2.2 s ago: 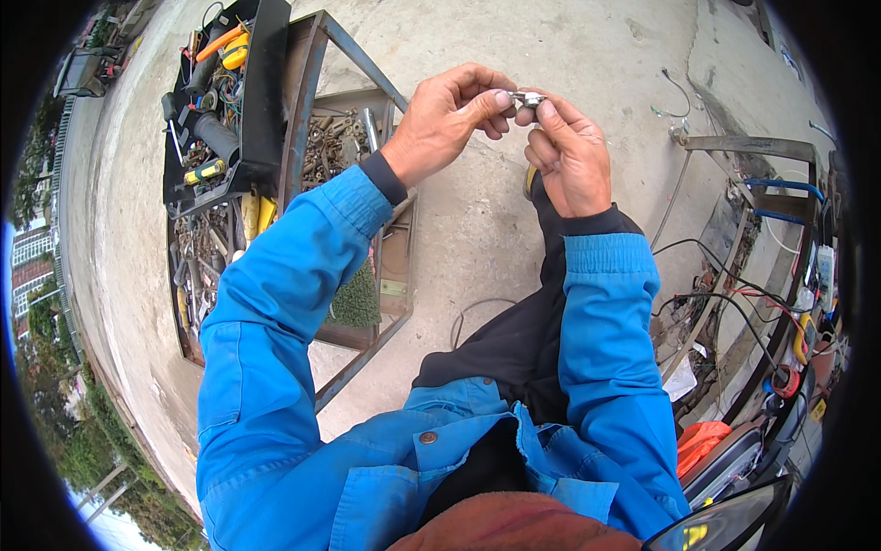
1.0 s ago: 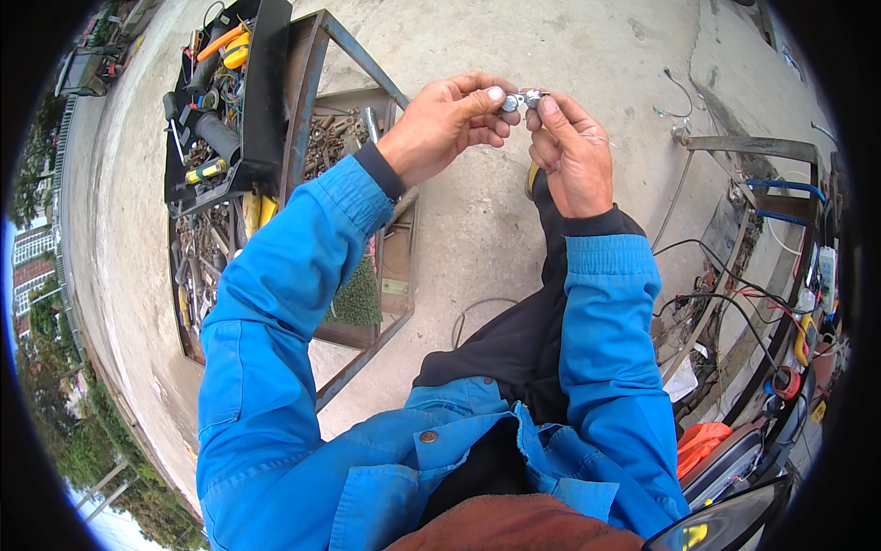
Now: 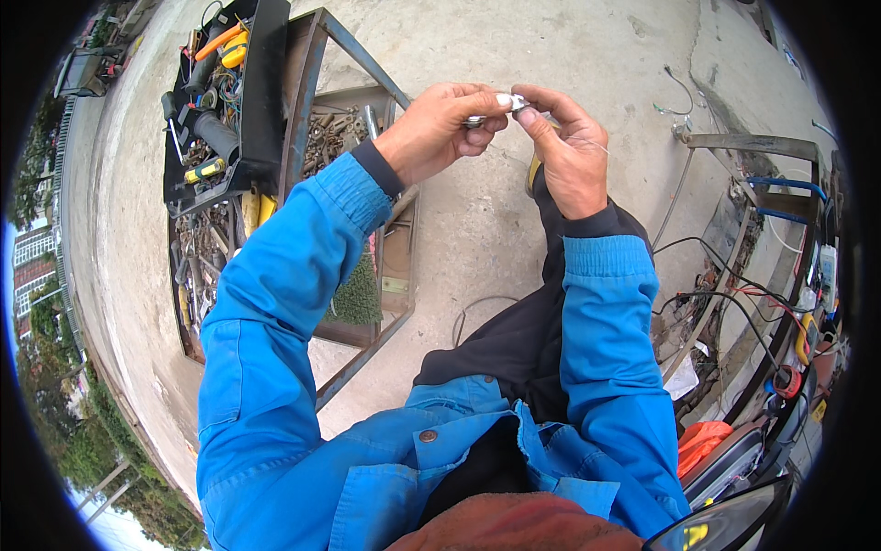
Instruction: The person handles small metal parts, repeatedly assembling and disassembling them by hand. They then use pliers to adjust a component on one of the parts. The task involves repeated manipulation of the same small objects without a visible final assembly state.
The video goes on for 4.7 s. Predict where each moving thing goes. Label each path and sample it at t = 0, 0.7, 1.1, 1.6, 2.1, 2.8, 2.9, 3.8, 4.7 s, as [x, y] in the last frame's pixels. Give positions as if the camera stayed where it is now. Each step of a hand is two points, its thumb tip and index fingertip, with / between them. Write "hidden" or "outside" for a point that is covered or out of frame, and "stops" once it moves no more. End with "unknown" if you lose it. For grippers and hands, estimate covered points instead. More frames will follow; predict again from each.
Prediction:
small round metal thermostat switch: [475, 120] hidden hidden hidden [485, 106] [496, 97] [499, 96] [504, 94] [507, 97]
small white ceramic and metal thermostat switch: [519, 103] [513, 104] [513, 104] [515, 104] [535, 95] [539, 92] [536, 92] [518, 100] [520, 99]
left hand: [508, 99]/[510, 112] [505, 109]/[513, 105] [508, 108]/[513, 108] [514, 107]/[506, 107] [483, 112]/[511, 87] [501, 100]/[509, 79] [502, 102]/[509, 79] [497, 94]/[506, 82] [501, 96]/[503, 86]
right hand: [521, 112]/[516, 92] [522, 115]/[519, 91] [521, 116]/[520, 98] [523, 115]/[524, 98] [535, 105]/[538, 86] [540, 103]/[542, 83] [538, 104]/[538, 84] [521, 110]/[524, 93] [520, 109]/[527, 91]

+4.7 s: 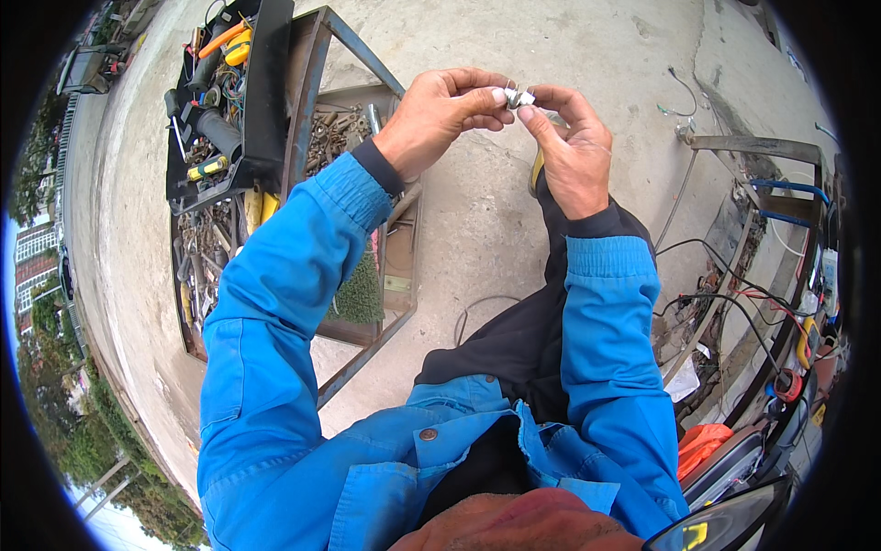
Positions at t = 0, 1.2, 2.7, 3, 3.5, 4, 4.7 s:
small round metal thermostat switch: [511, 96] [509, 102] [513, 100] [514, 102] [518, 107] [530, 126] [561, 191]
small white ceramic and metal thermostat switch: [524, 99] [517, 102] [538, 98] [542, 96] [544, 96] [549, 94] [567, 97]
left hand: [505, 95]/[507, 85] [509, 105]/[507, 88] [499, 94]/[519, 86] [501, 97]/[522, 90] [504, 101]/[525, 97] [520, 120]/[535, 114] [550, 194]/[556, 182]
right hand: [524, 109]/[531, 91] [525, 118]/[527, 96] [547, 109]/[545, 90] [552, 107]/[551, 90] [552, 106]/[552, 90] [556, 105]/[556, 89] [570, 108]/[567, 92]

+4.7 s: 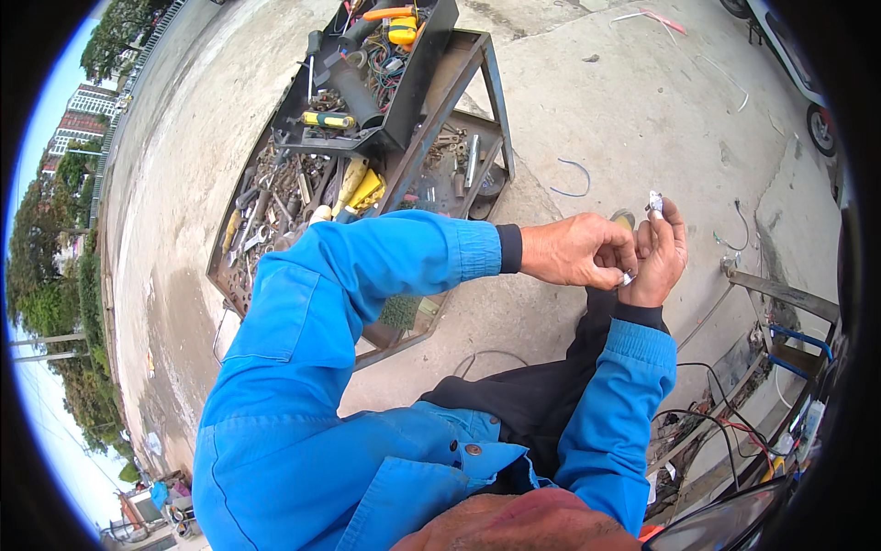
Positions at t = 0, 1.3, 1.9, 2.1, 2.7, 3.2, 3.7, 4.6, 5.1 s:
small round metal thermostat switch: [626, 278] [614, 302] [568, 384] [570, 384] hidden hidden hidden [578, 368] [590, 367]
small white ceramic and metal thermostat switch: [655, 204] [651, 324] [586, 405] [580, 412] [579, 400] [583, 395] [579, 396] [589, 397] [591, 396]
left hand: [618, 277]/[624, 270] [614, 296]/[627, 291] [563, 420]/[595, 405] [559, 415]/[591, 406] [562, 401]/[587, 394] [570, 393]/[581, 388] [566, 389]/[581, 389] [569, 375]/[595, 385] [585, 379]/[603, 377]
right hand: [654, 214]/[657, 199] [650, 336]/[657, 323] [582, 416]/[588, 400] [576, 419]/[583, 403] [575, 407]/[582, 391] [583, 400]/[581, 381] [569, 400]/[588, 382] [581, 407]/[597, 388] [584, 403]/[602, 384]

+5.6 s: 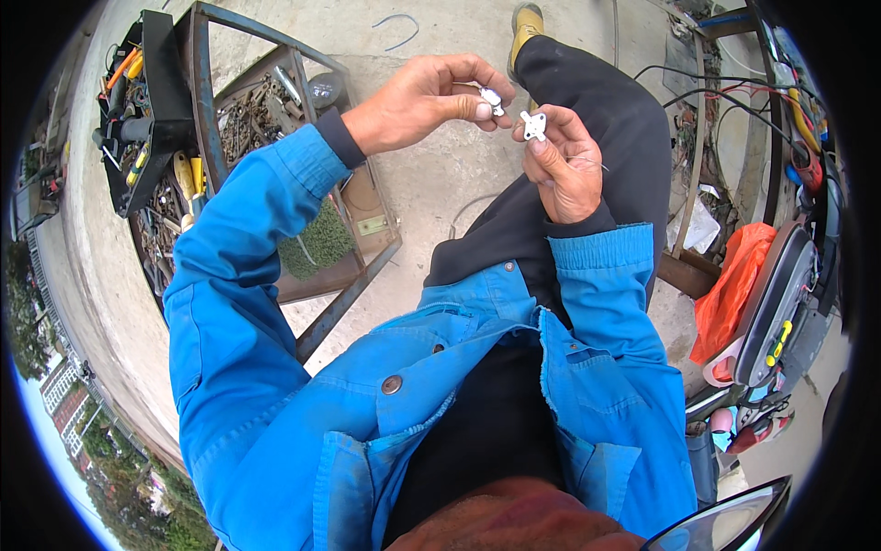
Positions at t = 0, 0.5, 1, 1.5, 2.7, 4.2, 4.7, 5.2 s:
small round metal thermostat switch: [491, 101] [494, 90] [498, 98] [498, 100] [468, 105] hidden hidden hidden
small white ceramic and metal thermostat switch: [534, 125] [536, 126] [534, 127] [533, 127] [520, 132] stops
left hand: [493, 109]/[510, 93] [491, 93]/[508, 85] [495, 104]/[507, 92] [492, 106]/[508, 93] [498, 147]/[507, 110] [494, 129]/[501, 111] [495, 133]/[497, 118] [496, 135]/[495, 122]
right hand: [532, 140]/[535, 112] [534, 138]/[534, 110] [534, 139]/[534, 113] [533, 141]/[534, 115] [517, 147]/[523, 119] [515, 144]/[509, 109] stops

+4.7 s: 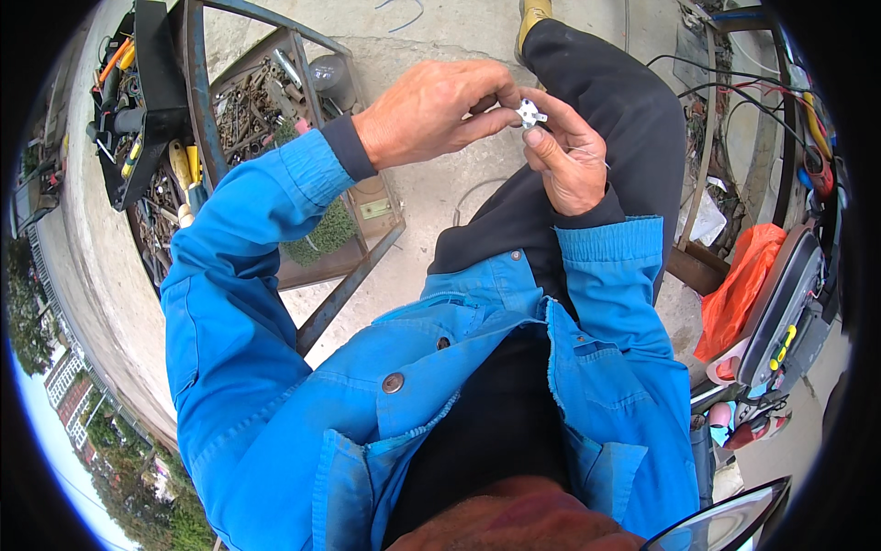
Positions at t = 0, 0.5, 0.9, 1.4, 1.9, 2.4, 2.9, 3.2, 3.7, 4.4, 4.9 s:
small round metal thermostat switch: hidden hidden hidden hidden hidden [471, 100] [471, 100] [482, 94] [494, 99] [500, 101] [502, 103]
left hand: [507, 119]/[509, 103] [507, 121]/[506, 107] [505, 120]/[508, 106] [497, 118]/[511, 101] [504, 118]/[514, 102] [517, 123]/[498, 116] [507, 118]/[498, 116] [488, 109]/[507, 103] [500, 111]/[504, 101] stops

